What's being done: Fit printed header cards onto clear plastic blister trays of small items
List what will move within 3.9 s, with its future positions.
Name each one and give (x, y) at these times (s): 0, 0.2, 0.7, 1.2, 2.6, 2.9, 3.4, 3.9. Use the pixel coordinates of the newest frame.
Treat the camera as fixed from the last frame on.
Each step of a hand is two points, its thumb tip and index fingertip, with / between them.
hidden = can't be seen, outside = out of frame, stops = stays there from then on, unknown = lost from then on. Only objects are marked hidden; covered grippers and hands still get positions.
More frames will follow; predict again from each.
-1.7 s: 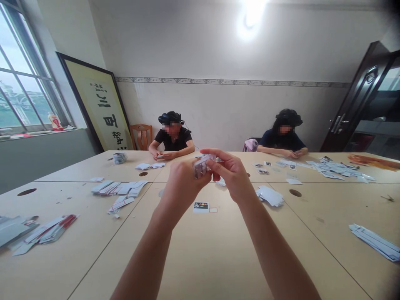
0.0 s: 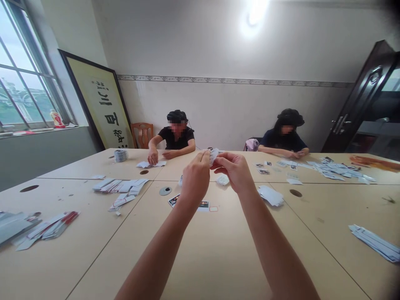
left hand: (204, 163)/(209, 151) (207, 162)/(212, 153) (213, 162)/(213, 172) (207, 164)/(212, 157) (210, 164)/(214, 165) (214, 165)/(213, 177) (212, 165)/(207, 178) (210, 161)/(215, 149)

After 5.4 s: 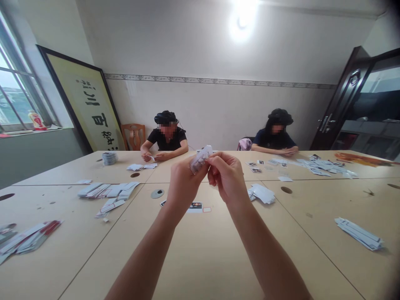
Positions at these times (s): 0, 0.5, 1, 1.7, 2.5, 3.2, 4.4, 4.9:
clear plastic blister tray of small items: (201, 158) (192, 155) (183, 155) (190, 158) (190, 158) (189, 156) (186, 158) (165, 153)
left hand: (207, 164)/(203, 179) (201, 161)/(192, 174) (193, 157)/(196, 157) (205, 158)/(204, 162) (208, 161)/(204, 163) (203, 164)/(200, 166) (197, 161)/(197, 157) (173, 154)/(170, 146)
right hand: (208, 158)/(211, 166) (206, 155)/(206, 159) (203, 156)/(207, 160) (200, 161)/(206, 165) (202, 161)/(208, 162) (205, 162)/(211, 162) (326, 136)/(307, 153) (232, 148)/(228, 154)

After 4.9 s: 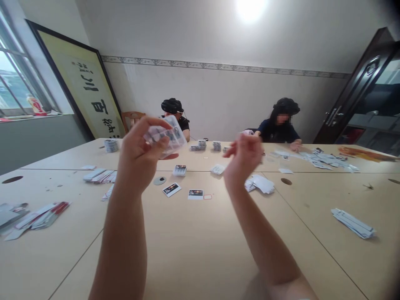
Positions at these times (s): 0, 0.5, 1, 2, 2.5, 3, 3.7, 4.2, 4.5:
clear plastic blister tray of small items: (166, 137) (178, 144) (200, 157) (207, 165) (207, 166) (206, 166) (207, 166) stops
left hand: (175, 139)/(172, 131) (184, 146)/(176, 124) (209, 165)/(207, 136) (212, 172)/(213, 136) (212, 173)/(212, 136) (213, 173)/(211, 139) (218, 174)/(212, 136) (216, 175)/(210, 134) (211, 177)/(212, 137)
right hand: (236, 136)/(231, 142) (189, 154)/(192, 164) (213, 147)/(209, 149) (219, 152)/(217, 154) (219, 153)/(215, 156) (214, 153)/(210, 158) (217, 151)/(213, 158) (217, 155)/(216, 158) (220, 155)/(215, 162)

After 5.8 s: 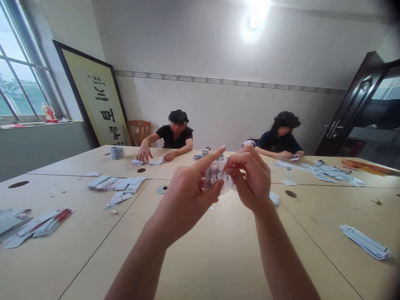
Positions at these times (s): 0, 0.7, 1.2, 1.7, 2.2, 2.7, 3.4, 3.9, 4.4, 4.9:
clear plastic blister tray of small items: (218, 175) (218, 177) (215, 174) (216, 175) (216, 175) (215, 175) (198, 164) (201, 151) stops
left hand: (224, 183)/(225, 149) (227, 184)/(225, 148) (226, 180)/(219, 146) (224, 183)/(222, 147) (225, 183)/(222, 148) (224, 183)/(221, 148) (207, 167)/(200, 139) (217, 159)/(215, 158) (215, 160)/(213, 160) (213, 160)/(211, 162)
right hand: (228, 164)/(228, 172) (228, 164)/(229, 173) (227, 167)/(230, 166) (230, 167)/(227, 169) (227, 166)/(224, 173) (228, 167)/(225, 174) (228, 160)/(226, 158) (224, 158)/(218, 158) (224, 158)/(218, 158) (219, 160)/(214, 157)

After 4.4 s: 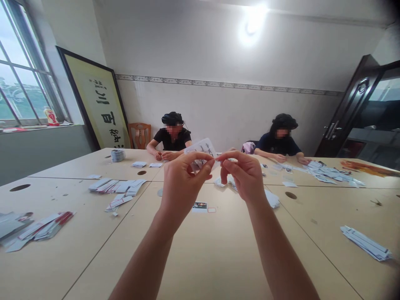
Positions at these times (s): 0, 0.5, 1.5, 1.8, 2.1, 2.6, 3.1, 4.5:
clear plastic blister tray of small items: (201, 156) (200, 157) (200, 156) (204, 158) (206, 160) (225, 161) (228, 161) (220, 171)
left hand: (215, 162)/(213, 163) (213, 163)/(211, 165) (216, 160)/(212, 163) (219, 164)/(215, 167) (219, 168)/(216, 173) (220, 172)/(214, 176) (177, 157)/(171, 162) (177, 156)/(166, 159)
right hand: (223, 161)/(218, 161) (219, 163)/(214, 160) (219, 165)/(211, 163) (223, 163)/(216, 165) (228, 158)/(223, 155) (230, 152)/(232, 151) (231, 152)/(234, 152) (220, 162)/(221, 162)

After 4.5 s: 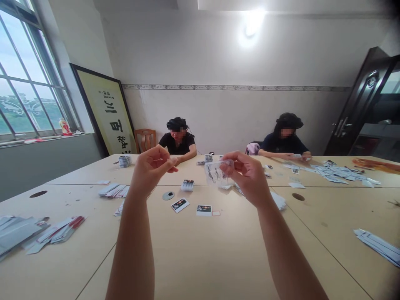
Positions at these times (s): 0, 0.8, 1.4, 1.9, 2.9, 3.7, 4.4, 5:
clear plastic blister tray of small items: (220, 173) (219, 177) (219, 177) (215, 179) (218, 181) (219, 177) (214, 178) (212, 172)
left hand: (179, 160)/(168, 163) (172, 158)/(169, 159) (124, 148)/(118, 147) (57, 148)/(74, 163) (156, 170)/(156, 168) (164, 175)/(161, 175) (224, 187)/(219, 155) (220, 178)/(216, 165)
right hand: (220, 165)/(221, 164) (217, 170)/(217, 169) (218, 171)/(218, 170) (214, 173)/(215, 173) (216, 174)/(218, 173) (217, 169)/(218, 168) (214, 171)/(215, 167) (225, 164)/(222, 159)

